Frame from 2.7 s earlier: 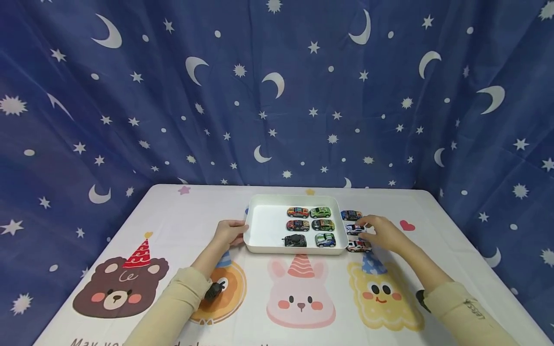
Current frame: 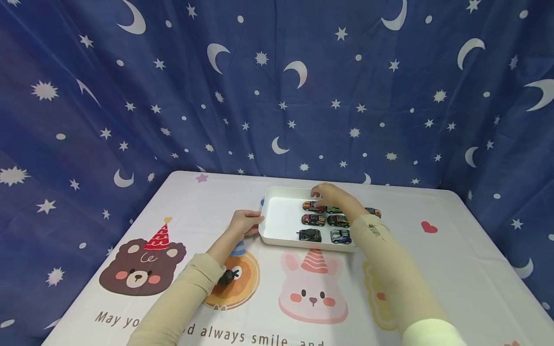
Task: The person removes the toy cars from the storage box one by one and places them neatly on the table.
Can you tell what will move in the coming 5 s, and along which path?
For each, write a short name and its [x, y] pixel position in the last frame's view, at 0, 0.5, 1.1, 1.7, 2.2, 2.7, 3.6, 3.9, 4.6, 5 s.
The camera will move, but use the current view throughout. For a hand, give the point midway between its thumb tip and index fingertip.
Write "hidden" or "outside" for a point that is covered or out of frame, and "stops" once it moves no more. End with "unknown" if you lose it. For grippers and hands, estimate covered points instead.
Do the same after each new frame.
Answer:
orange toy car: [314, 207] [312, 206] [312, 203] [313, 200] [314, 200] [317, 207] [336, 215] [345, 214] [373, 213] [387, 216]
right hand: [311, 203] [312, 208] [313, 207] [313, 203] [314, 204] [315, 209] [334, 216] [343, 214] [370, 214] [385, 216]

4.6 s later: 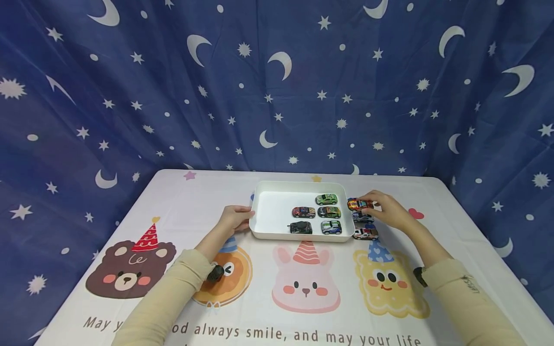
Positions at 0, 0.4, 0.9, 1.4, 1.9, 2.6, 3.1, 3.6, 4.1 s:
orange toy car: [361, 204] [375, 206] [387, 200] [385, 203] stops
right hand: [358, 205] [373, 206] [385, 201] [383, 203] [382, 206] [383, 205] [383, 203] [382, 203] [376, 200]

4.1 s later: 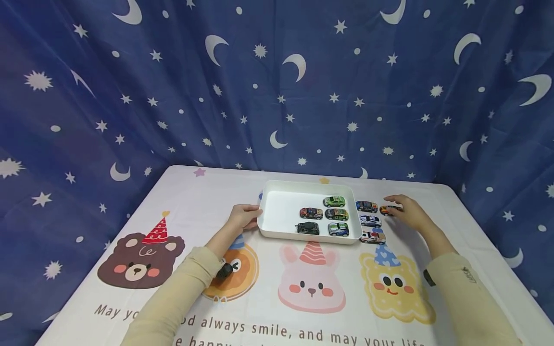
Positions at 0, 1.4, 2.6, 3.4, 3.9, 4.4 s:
right hand: [384, 204] [345, 204] [312, 211] stops

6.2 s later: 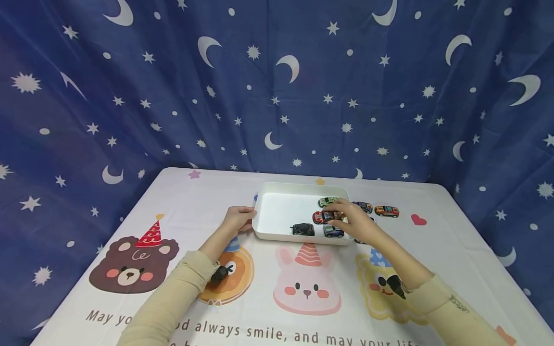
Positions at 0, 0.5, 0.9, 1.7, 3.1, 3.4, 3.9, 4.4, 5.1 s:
red and black toy car: [326, 217] [343, 223] [363, 223] [389, 221] stops
right hand: [325, 217] [340, 223] [359, 222] [387, 219] [390, 222] [388, 221] [383, 216] [371, 214] [341, 217]

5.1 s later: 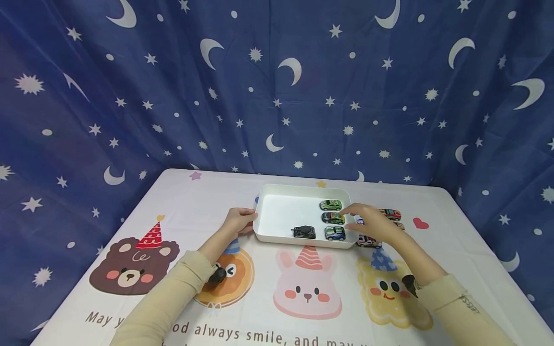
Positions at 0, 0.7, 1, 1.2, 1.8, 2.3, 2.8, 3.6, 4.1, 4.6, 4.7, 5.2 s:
black toy car: [303, 232] [303, 232] [303, 232] [303, 232] [302, 230] [306, 225] [316, 222] [343, 225] [363, 234] [378, 238] [383, 238] [395, 236]
right hand: [342, 220] [314, 223] [305, 227] [302, 230] [302, 234] [304, 228] [314, 225] [341, 227] [359, 237] [378, 241] [382, 240] [393, 238]

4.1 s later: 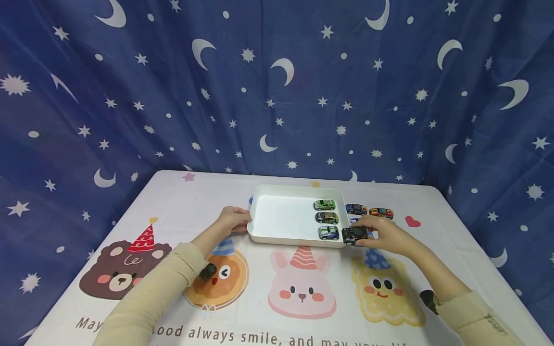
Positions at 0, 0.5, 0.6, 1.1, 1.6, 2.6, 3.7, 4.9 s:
black toy car: [356, 234] [371, 237] [376, 237] [387, 235] [387, 238] stops
right hand: [353, 236] [371, 239] [375, 239] [386, 237] [386, 240] [386, 241] [373, 233] [348, 215]

